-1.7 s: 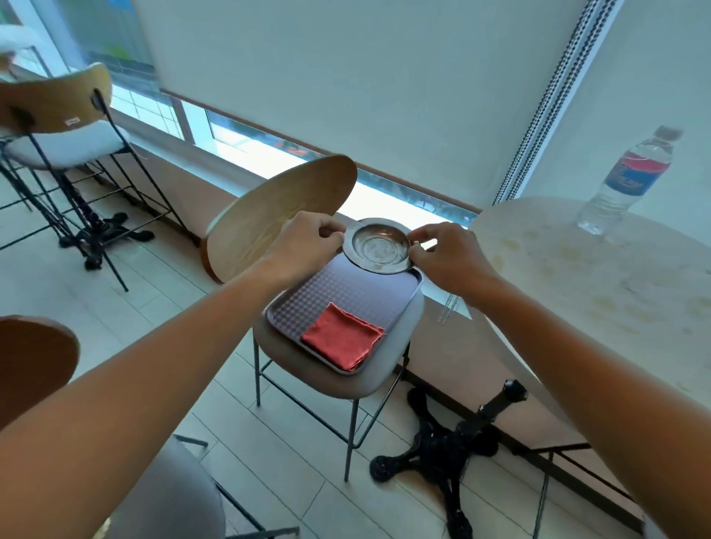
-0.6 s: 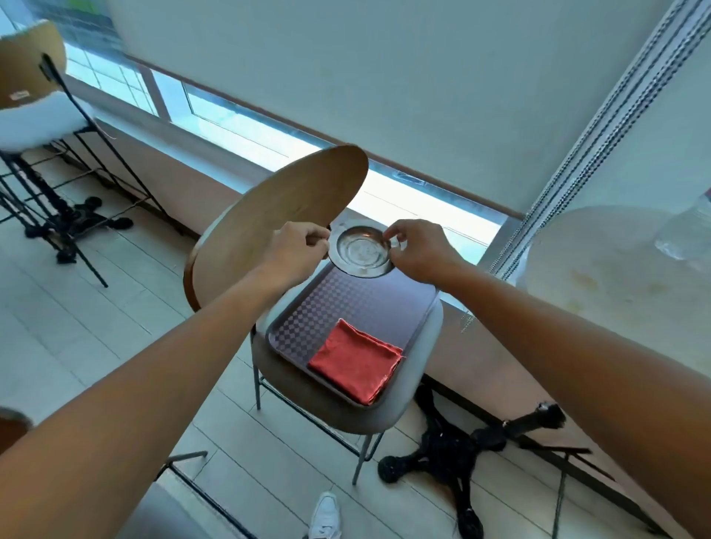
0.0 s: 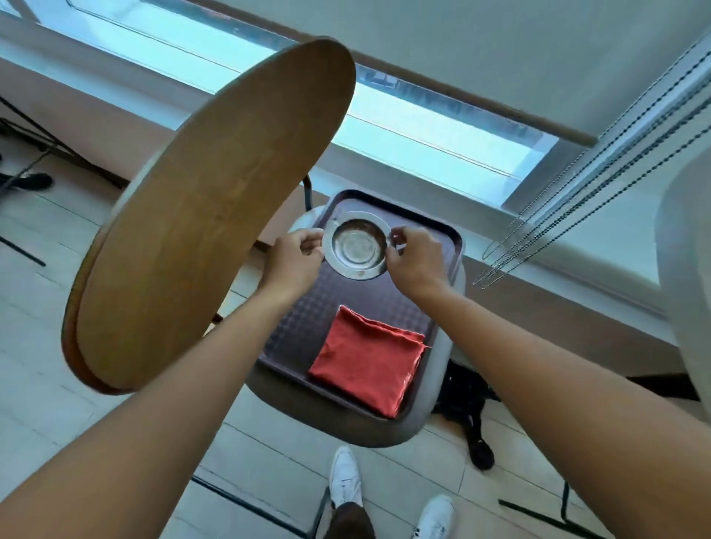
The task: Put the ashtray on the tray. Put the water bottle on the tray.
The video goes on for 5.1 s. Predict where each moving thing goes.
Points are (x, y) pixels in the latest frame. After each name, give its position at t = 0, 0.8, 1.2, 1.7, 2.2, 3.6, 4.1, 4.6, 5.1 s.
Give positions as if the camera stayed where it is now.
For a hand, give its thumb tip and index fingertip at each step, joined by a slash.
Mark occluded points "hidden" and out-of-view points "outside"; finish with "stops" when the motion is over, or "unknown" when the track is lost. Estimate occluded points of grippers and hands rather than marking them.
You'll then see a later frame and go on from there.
left hand: (321, 246)/(323, 232) (327, 255)/(334, 235) (323, 255)/(330, 233) (317, 257)/(321, 237) (334, 229)/(333, 216) outside outside outside outside
right hand: (392, 246)/(390, 241) (384, 254)/(382, 238) (385, 259)/(376, 240) (386, 262)/(375, 237) (392, 236)/(409, 219) outside outside outside outside

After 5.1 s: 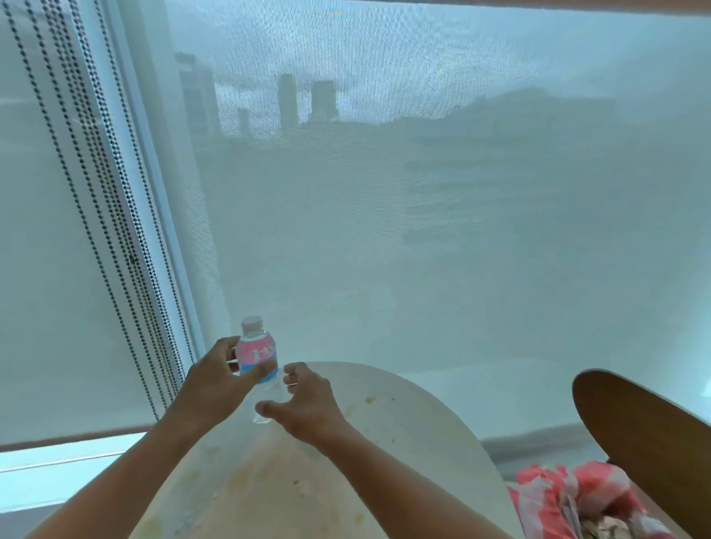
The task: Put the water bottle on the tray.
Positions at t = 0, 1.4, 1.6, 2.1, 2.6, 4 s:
clear water bottle with pink and blue label: (258, 368) (261, 352) (253, 342) (224, 342) (162, 352) outside
left hand: (273, 364)/(248, 340) (277, 342)/(253, 325) (272, 332)/(245, 314) (245, 333)/(213, 326) (178, 340)/(149, 337) outside
right hand: (256, 406)/(286, 368) (244, 401)/(269, 367) (237, 397)/(265, 359) (194, 415)/(242, 359) (121, 419)/(174, 374) outside

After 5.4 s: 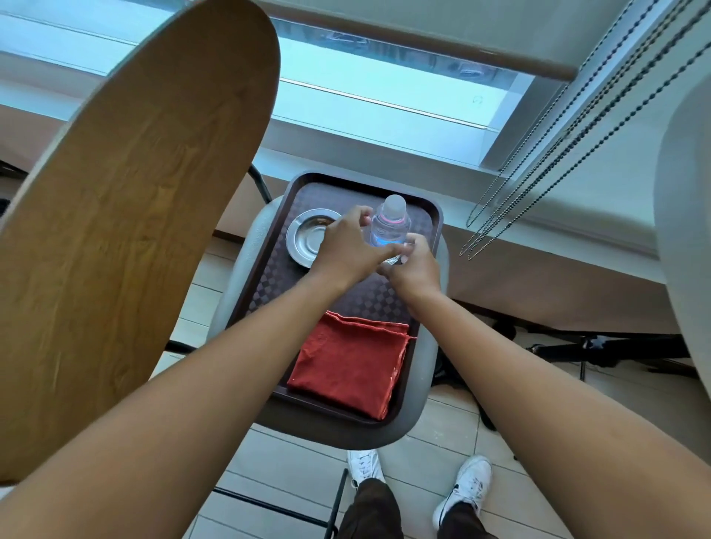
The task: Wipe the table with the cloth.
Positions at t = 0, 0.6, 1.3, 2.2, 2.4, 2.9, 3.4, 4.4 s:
folded red cloth: (351, 363) (351, 363) (351, 357) outside hidden hidden outside outside
left hand: (403, 246)/(372, 215) (323, 332)/(301, 324) (334, 328)/(343, 338) unknown
right hand: (372, 265)/(397, 241) (350, 359)/(352, 317) (324, 396)/(346, 325) outside unknown

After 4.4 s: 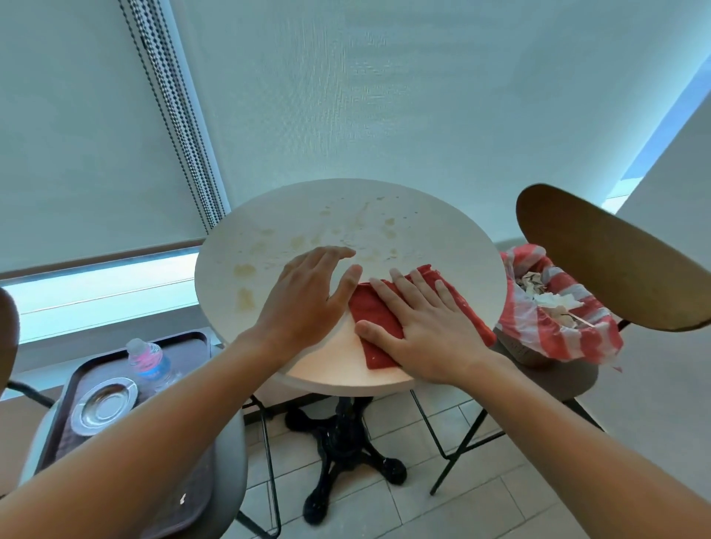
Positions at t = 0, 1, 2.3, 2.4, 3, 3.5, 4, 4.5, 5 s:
folded red cloth: (411, 317) (414, 290) (393, 291) (392, 286) (404, 230) (384, 230) (407, 247) (399, 205) (351, 204)
left hand: (355, 267)/(351, 252) (350, 259)/(343, 238) (434, 285)/(428, 257) (432, 278)/(427, 253) (425, 221)/(430, 201) (405, 219)/(395, 200) (438, 258)/(438, 227) (425, 209)/(423, 189) (380, 200)/(367, 183)
right hand: (364, 321)/(375, 273) (378, 294)/(376, 252) (445, 248)/(434, 229) (442, 240)/(434, 223) (445, 225)/(444, 214) (438, 230)/(441, 213) (454, 227)/(445, 225) (444, 227)/(445, 216) (410, 226)/(416, 208)

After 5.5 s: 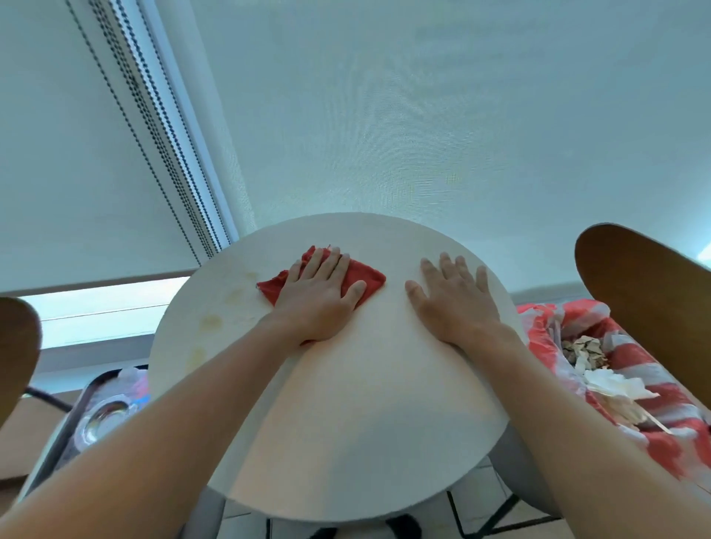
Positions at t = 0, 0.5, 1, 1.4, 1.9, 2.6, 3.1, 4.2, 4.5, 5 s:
folded red cloth: (321, 282) (322, 328) (284, 280) (272, 283) (254, 269) (242, 353) (269, 360) (274, 418) (286, 414) (322, 367)
left hand: (360, 280)/(345, 251) (360, 328)/(348, 284) (318, 277)/(311, 249) (251, 259)/(247, 240) (187, 281)/(191, 263) (185, 291)/(207, 286) (192, 306)/(200, 296) (244, 316)/(252, 289) stops
right hand: (414, 281)/(427, 256) (373, 281)/(365, 264) (371, 284)/(366, 262) (285, 270)/(301, 247) (200, 277)/(219, 248) (213, 381)/(180, 357) (247, 329)/(274, 299) (232, 356)/(304, 322) (221, 396)/(279, 323) (289, 390)/(255, 330)

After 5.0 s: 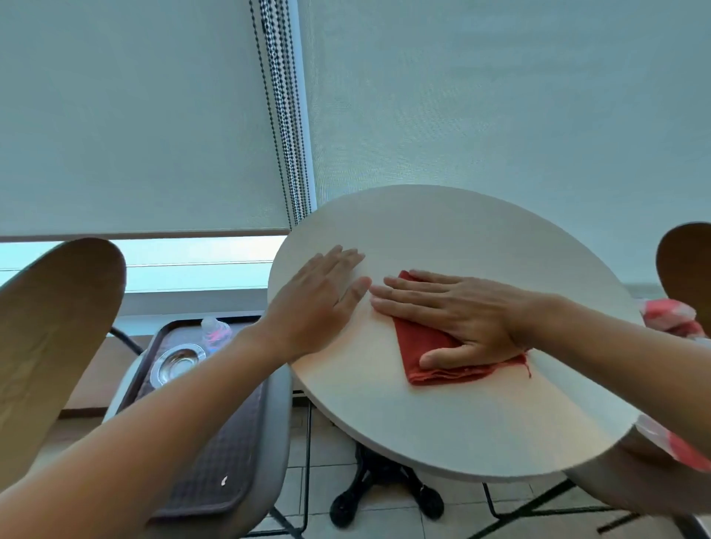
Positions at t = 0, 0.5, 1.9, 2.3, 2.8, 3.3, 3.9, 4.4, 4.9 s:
folded red cloth: (450, 333) (448, 309) (442, 252) (403, 294) (427, 374) (498, 277) (406, 266) (464, 391) (446, 374)
left hand: (362, 278)/(361, 249) (370, 290)/(364, 256) (371, 289)/(357, 252) (361, 277)/(343, 245) (377, 310)/(358, 273) (392, 288)/(374, 253) (375, 285)/(354, 254) (419, 298)/(406, 276) (519, 370)/(460, 322)
right hand: (415, 352)/(378, 291) (420, 281)/(445, 251) (410, 238)/(416, 214) (368, 287)/(358, 252) (381, 376)/(362, 315) (471, 258)/(476, 231) (380, 259)/(366, 234) (439, 347)/(399, 343) (502, 304)/(485, 276)

